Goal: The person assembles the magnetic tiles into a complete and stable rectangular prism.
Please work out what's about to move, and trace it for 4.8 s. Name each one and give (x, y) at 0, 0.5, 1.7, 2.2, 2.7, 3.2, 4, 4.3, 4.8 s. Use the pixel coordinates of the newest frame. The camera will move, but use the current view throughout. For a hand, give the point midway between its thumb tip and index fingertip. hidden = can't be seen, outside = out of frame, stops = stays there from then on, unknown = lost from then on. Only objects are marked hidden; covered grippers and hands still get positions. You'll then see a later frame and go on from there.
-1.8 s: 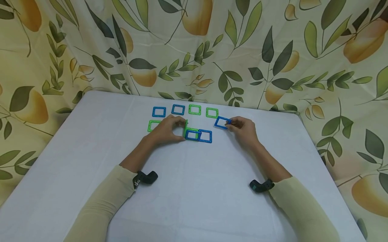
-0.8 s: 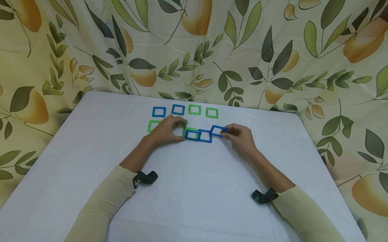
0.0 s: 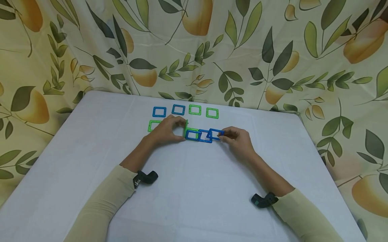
blue square magnetic tile: (216, 134) (213, 136) (207, 137) (207, 136) (207, 137) (205, 142) (194, 145) (189, 147) (185, 147)
right hand: (226, 135) (223, 137) (219, 138) (219, 139) (218, 141) (213, 147) (205, 154) (200, 156) (197, 159)

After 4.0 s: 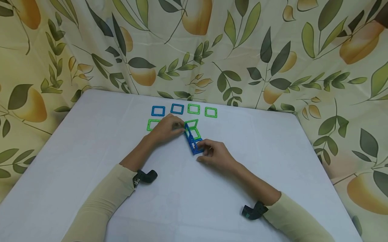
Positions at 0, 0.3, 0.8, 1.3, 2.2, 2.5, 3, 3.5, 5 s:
blue square magnetic tile: (193, 145) (188, 146) (184, 146) stops
right hand: (204, 153) (199, 155) (196, 158) (204, 146) (217, 127) (220, 123) (223, 119) (224, 115) (223, 112)

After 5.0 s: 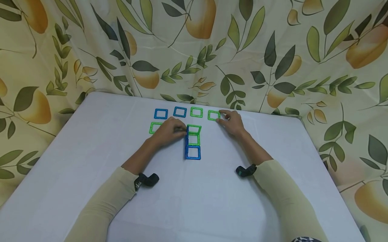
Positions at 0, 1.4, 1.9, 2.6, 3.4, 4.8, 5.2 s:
green square magnetic tile: (214, 116) (218, 115) (218, 116) (215, 119) (212, 125) (206, 136) (203, 137)
right hand: (226, 115) (229, 117) (229, 119) (225, 123) (219, 131) (212, 144) (209, 144)

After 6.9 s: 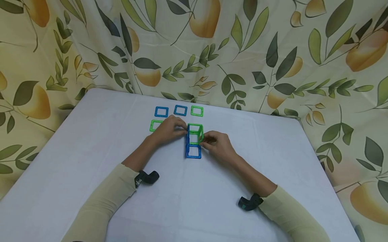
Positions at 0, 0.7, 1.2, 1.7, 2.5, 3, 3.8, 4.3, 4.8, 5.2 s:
right hand: (207, 142) (210, 141) (212, 139) (212, 135) (212, 127) (212, 121) (211, 117) (211, 115) (209, 111) (208, 111)

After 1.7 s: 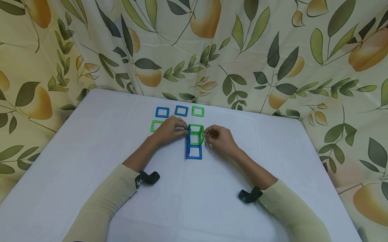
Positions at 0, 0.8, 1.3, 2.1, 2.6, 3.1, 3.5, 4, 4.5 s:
right hand: (213, 136) (213, 127) (213, 122) (212, 117) (212, 115) (210, 112) stops

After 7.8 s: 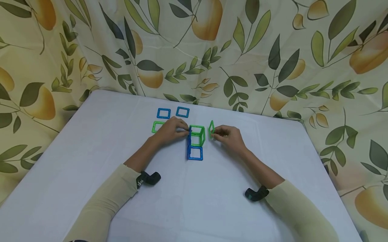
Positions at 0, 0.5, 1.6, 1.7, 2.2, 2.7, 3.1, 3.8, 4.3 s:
green square magnetic tile: (212, 130) (212, 136) (211, 147) (210, 149) (207, 151) (204, 151) stops
right hand: (219, 134) (218, 141) (217, 154) (217, 156) (214, 158) (210, 159) (210, 158) (209, 158) (217, 150)

